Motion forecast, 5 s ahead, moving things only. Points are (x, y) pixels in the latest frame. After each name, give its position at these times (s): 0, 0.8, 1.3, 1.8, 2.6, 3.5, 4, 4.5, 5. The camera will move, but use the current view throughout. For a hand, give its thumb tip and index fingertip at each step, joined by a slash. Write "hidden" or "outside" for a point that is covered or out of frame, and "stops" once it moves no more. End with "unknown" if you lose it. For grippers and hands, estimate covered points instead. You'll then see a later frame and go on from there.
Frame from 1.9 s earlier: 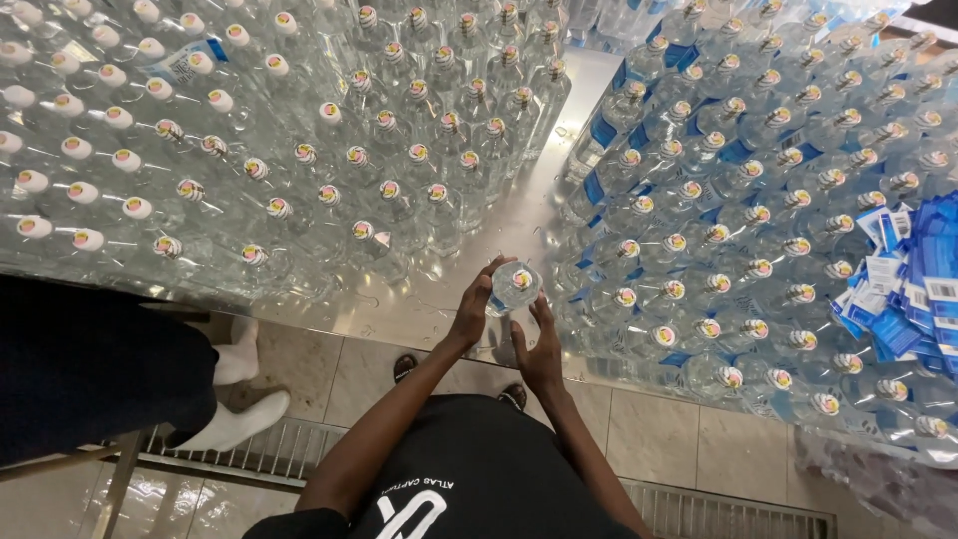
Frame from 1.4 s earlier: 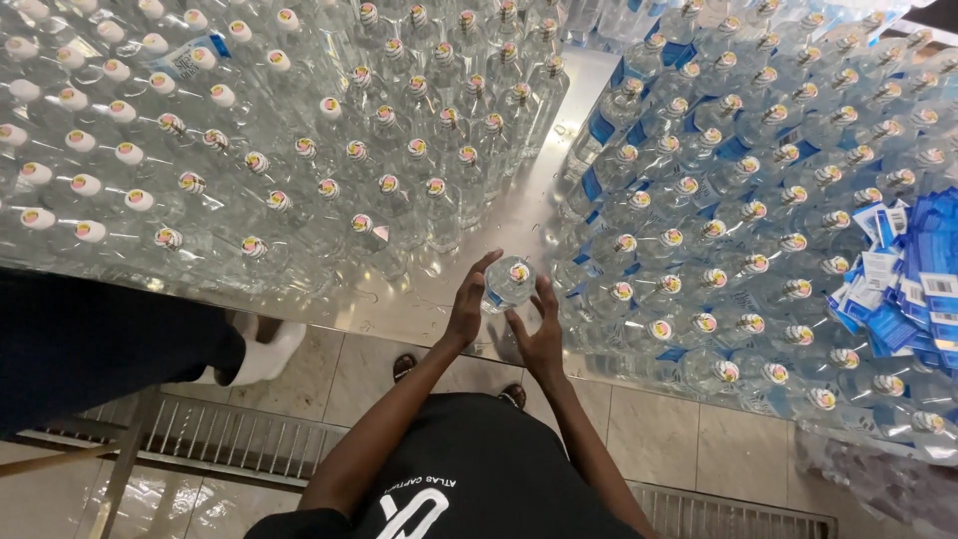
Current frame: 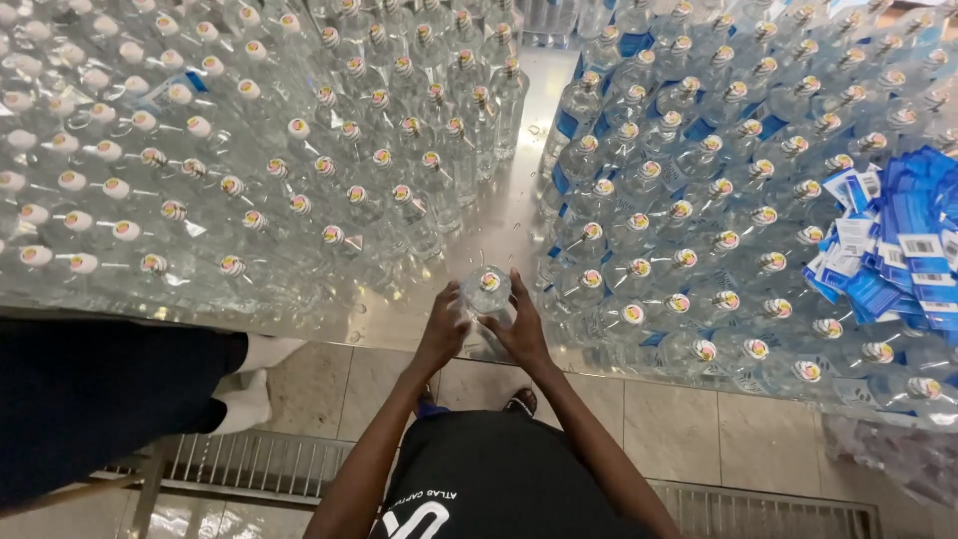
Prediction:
clear water bottle with blue label: (488, 289) (526, 170) (533, 163) (539, 155) (539, 155) (539, 155) (539, 155) (537, 145) (575, 53)
clear water bottle with blue label: (597, 57) (597, 57) (597, 57) (570, 54) (611, 6) outside stops
clear water bottle with blue label: (573, 112) (573, 112) (573, 112) (573, 112) (573, 112) (571, 46) (573, 13) stops
left hand: (471, 311)/(457, 288) (539, 201)/(505, 177) (527, 210)/(500, 175) (518, 214)/(513, 195) stops
right hand: (476, 315)/(514, 265) (654, 389)/(656, 370) (612, 46)/(616, 20) (573, 11)/(575, 1) outside (590, 15)/outside outside (549, 118)/(543, 116) (588, 28)/(578, 22)

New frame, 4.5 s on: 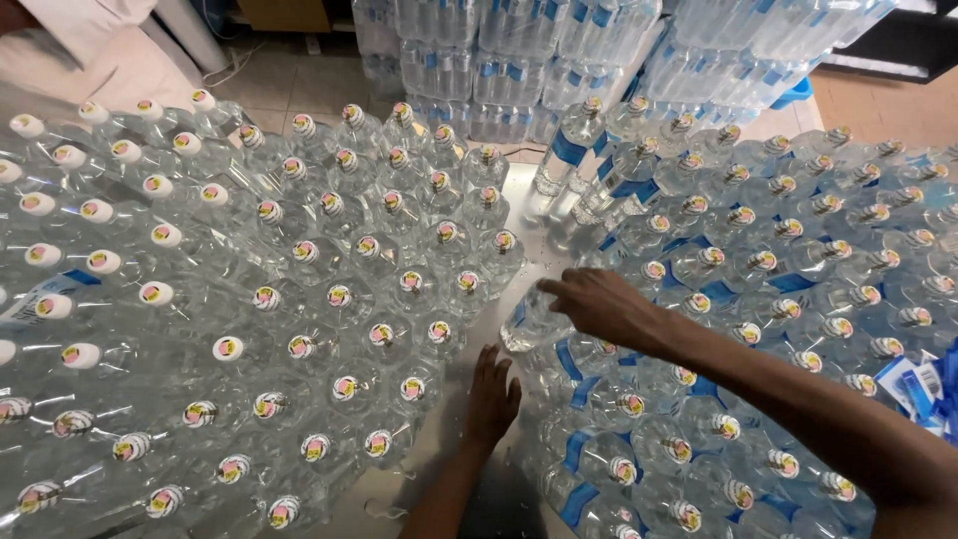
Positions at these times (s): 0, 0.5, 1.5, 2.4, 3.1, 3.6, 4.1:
clear water bottle with blue label: (534, 314) (566, 193) (572, 203) stops
clear water bottle with stickered cap: hidden hidden (495, 413) outside stops
left hand: (516, 378)/(510, 361) (515, 377)/(508, 361) (512, 454)/(463, 406) outside/(424, 515) outside outside outside
right hand: (554, 304)/(544, 294) (584, 178)/(571, 167) (507, 399)/(501, 373) outside outside/(756, 525) outside outside

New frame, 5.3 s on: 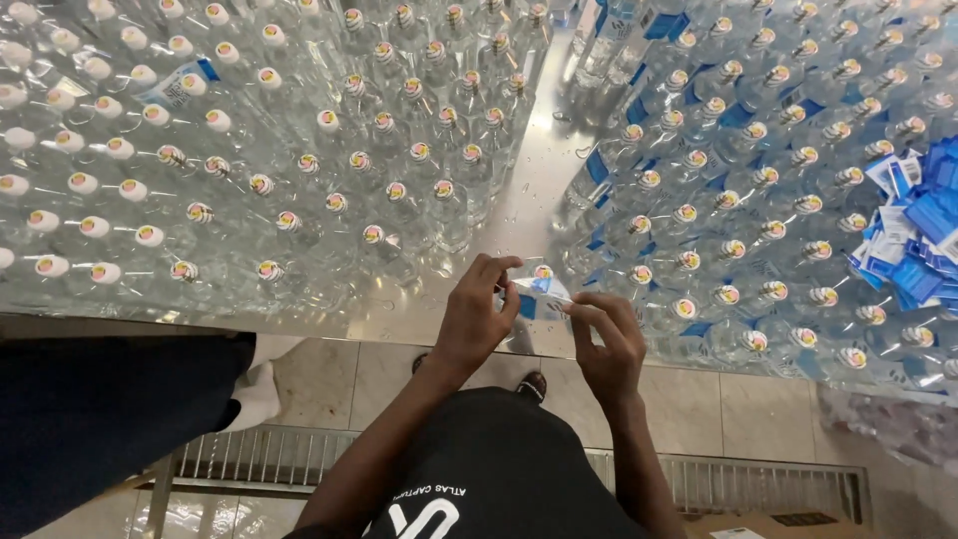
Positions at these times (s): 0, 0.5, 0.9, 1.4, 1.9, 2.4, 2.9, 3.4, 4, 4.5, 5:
blue and white label sleeve: (539, 295) (551, 279) (546, 271) (545, 275) (540, 281) (540, 283) stops
left hand: (511, 286)/(521, 261) (541, 262)/(545, 254) (541, 256)/(547, 247) (533, 283)/(537, 245) (554, 307)/(524, 247) (547, 306)/(521, 250) (551, 311)/(526, 254) (550, 309)/(526, 254) (543, 312)/(524, 261) (544, 311)/(525, 259) (520, 303)/(519, 300)
right hand: (575, 306)/(565, 305) (568, 286)/(565, 271) (550, 308)/(559, 287) (558, 303)/(560, 288) (565, 286)/(564, 258) (567, 286)/(562, 264) (568, 277)/(558, 256) (572, 273)/(555, 261) (573, 271)/(556, 261) (575, 271)/(557, 265) (570, 284)/(564, 262)

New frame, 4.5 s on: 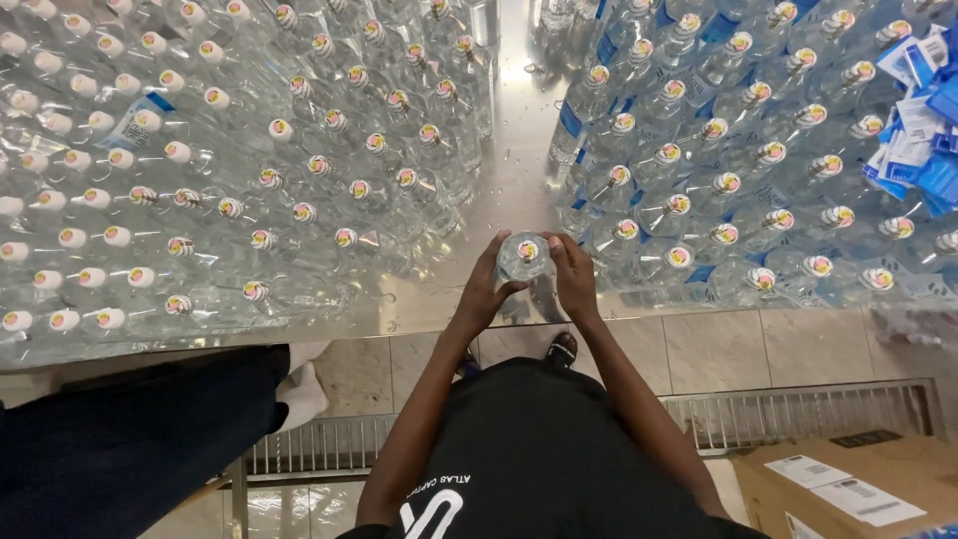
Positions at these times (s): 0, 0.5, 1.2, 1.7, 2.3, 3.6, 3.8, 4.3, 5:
clear water bottle with stickered cap: (524, 258) (525, 257) (525, 265) (513, 242) (557, 22) outside outside outside hidden
blue and white label sleeve: (522, 260) (523, 262) (521, 267) (513, 241) (559, 25) hidden hidden hidden hidden
blue and white label sleeve: hidden hidden hidden hidden hidden outside outside (573, 261) (496, 292)
left hand: (531, 282)/(505, 232) (504, 278)/(504, 275) (502, 273)/(501, 271) (478, 253)/(480, 250) (406, 337)/(408, 327) (499, 301)/(504, 292) (529, 294)/(543, 288) (562, 216)/(573, 214) (475, 248)/(497, 292)
right hand: (554, 236)/(537, 232) (554, 250)/(544, 228) (520, 265)/(522, 246) (516, 217)/(520, 202) outside outside outside (569, 226)/(564, 213) (491, 235)/(516, 264)

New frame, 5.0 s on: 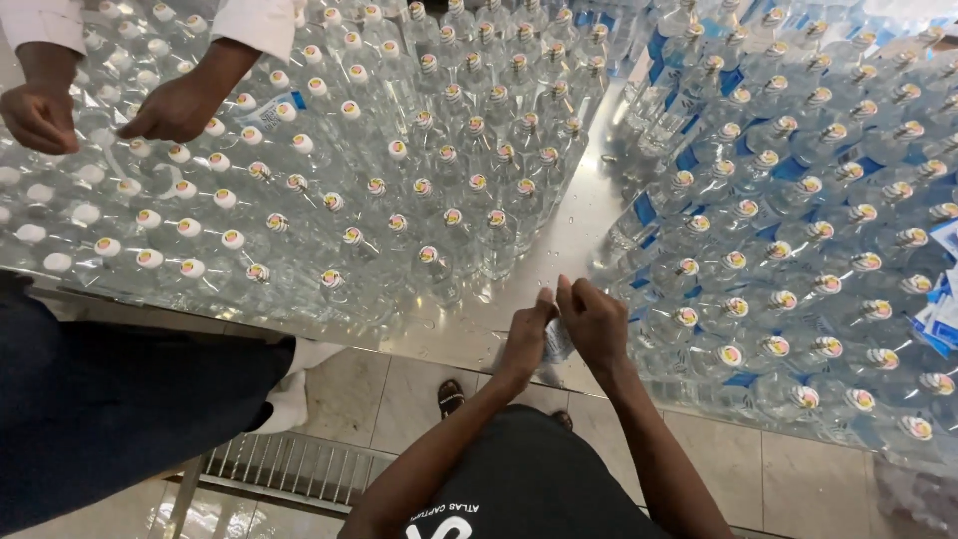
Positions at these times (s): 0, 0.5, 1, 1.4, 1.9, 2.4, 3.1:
blue and white label sleeve: (555, 335) (478, 349) (481, 333) (523, 330) (538, 320) (552, 297) (548, 291)
clear water bottle with stickered cap: (495, 246) (495, 246) (531, 281) (548, 297) stops
left hand: (549, 290)/(558, 335) (494, 344)/(479, 317) (508, 342)/(482, 309) (554, 348)/(521, 297) (523, 326)/(521, 298) (550, 288)/(529, 259) (533, 265)/(544, 268)
right hand: (561, 284)/(578, 316) (479, 257)/(507, 212) (514, 298)/(542, 258) (576, 302)/(577, 295) (570, 313)/(565, 300) (575, 303)/(574, 293) (585, 293)/(589, 286)

